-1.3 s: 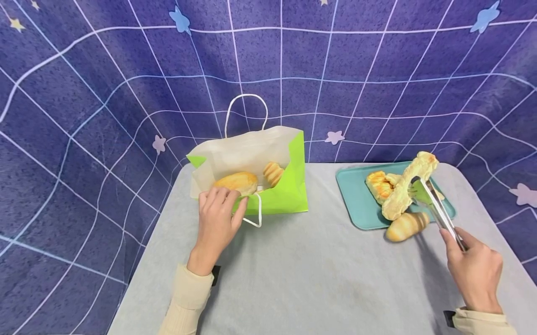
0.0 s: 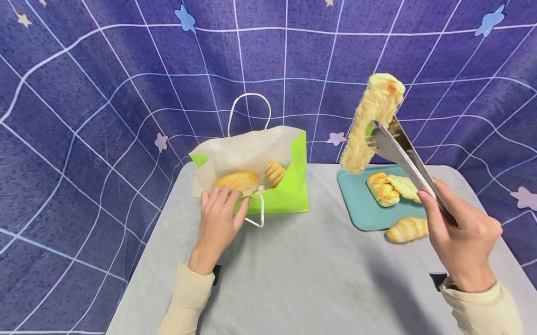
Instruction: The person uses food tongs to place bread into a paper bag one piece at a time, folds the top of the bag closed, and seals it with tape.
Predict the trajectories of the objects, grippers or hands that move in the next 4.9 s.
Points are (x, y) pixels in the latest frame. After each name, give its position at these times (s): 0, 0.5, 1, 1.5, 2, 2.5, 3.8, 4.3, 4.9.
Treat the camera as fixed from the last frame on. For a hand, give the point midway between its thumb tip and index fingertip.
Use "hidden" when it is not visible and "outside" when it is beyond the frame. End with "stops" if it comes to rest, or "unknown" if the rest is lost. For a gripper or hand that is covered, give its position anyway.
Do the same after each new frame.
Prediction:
metal food tongs: (408, 164) (353, 138) (299, 132) (293, 138) (304, 146) (347, 152) (457, 237) (453, 236) (449, 234)
long flaky pastry stick: (371, 123) (311, 104) (254, 107) (253, 168) stops
striped oval bread roll: (408, 230) (408, 230) (408, 230) (408, 230) (408, 230) (408, 230) (408, 230) (408, 230) (430, 220)
right hand: (420, 187) (370, 167) (318, 153) (310, 152) (320, 159) (360, 168) (465, 246) unknown

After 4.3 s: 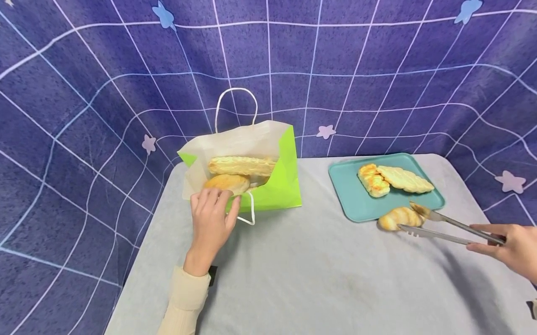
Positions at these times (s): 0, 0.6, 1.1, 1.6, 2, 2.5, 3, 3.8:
metal food tongs: (441, 224) (437, 222) (436, 218) (424, 210) (407, 201) (380, 185) (350, 168) (283, 157)
striped oval bread roll: (400, 219) (402, 211) (398, 206) (384, 196) (365, 186) (333, 169) (304, 150) (240, 149)

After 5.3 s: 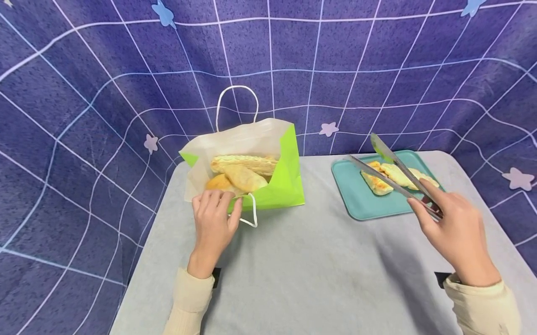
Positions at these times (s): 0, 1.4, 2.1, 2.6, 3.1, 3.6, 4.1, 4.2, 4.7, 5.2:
metal food tongs: (399, 177) (404, 204) (389, 187) (392, 191) (400, 186) (389, 171) (348, 162) (334, 163) (286, 166) (301, 167)
rectangular golden-topped bread: (377, 179) (377, 179) (363, 168) (364, 170) (366, 160) (345, 138) (299, 127) (284, 131) (237, 146) (233, 179)
right hand: (408, 192) (416, 220) (396, 201) (397, 201) (407, 200) (397, 188) (361, 179) (350, 179) (303, 178) (316, 180)

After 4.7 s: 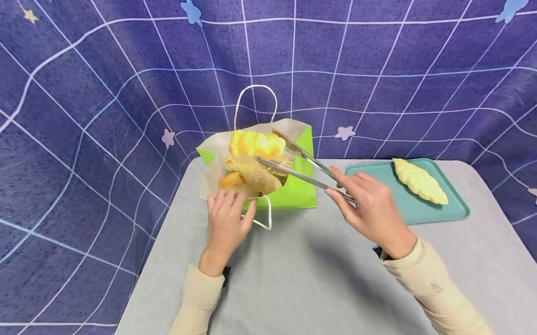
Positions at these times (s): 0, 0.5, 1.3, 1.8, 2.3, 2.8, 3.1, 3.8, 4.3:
metal food tongs: (307, 167) (322, 170) (402, 180) (436, 193) (443, 202) (443, 204) (449, 199) (457, 198) (441, 198)
rectangular golden-topped bread: (257, 145) (250, 179) stops
pale croissant: (420, 181) (420, 181) (420, 181) (420, 181) (420, 181) (423, 182) (427, 179) (434, 168) (417, 172)
right hand: (324, 181) (337, 183) (409, 196) (442, 207) (450, 213) (453, 215) (455, 215) (464, 218) (450, 213)

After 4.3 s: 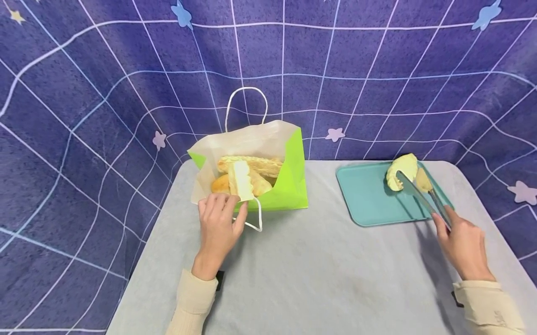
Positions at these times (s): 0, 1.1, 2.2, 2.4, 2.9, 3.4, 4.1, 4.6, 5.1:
metal food tongs: (426, 196) (421, 192) (420, 180) (417, 169) (378, 157) (310, 148) (334, 160) (377, 210) hidden
pale croissant: (402, 171) (397, 169) (396, 150) (390, 134) (339, 110) (257, 112) (256, 151) stops
right hand: (434, 210) (427, 206) (429, 198) (426, 192) (393, 182) (327, 169) (347, 175) (388, 222) unknown

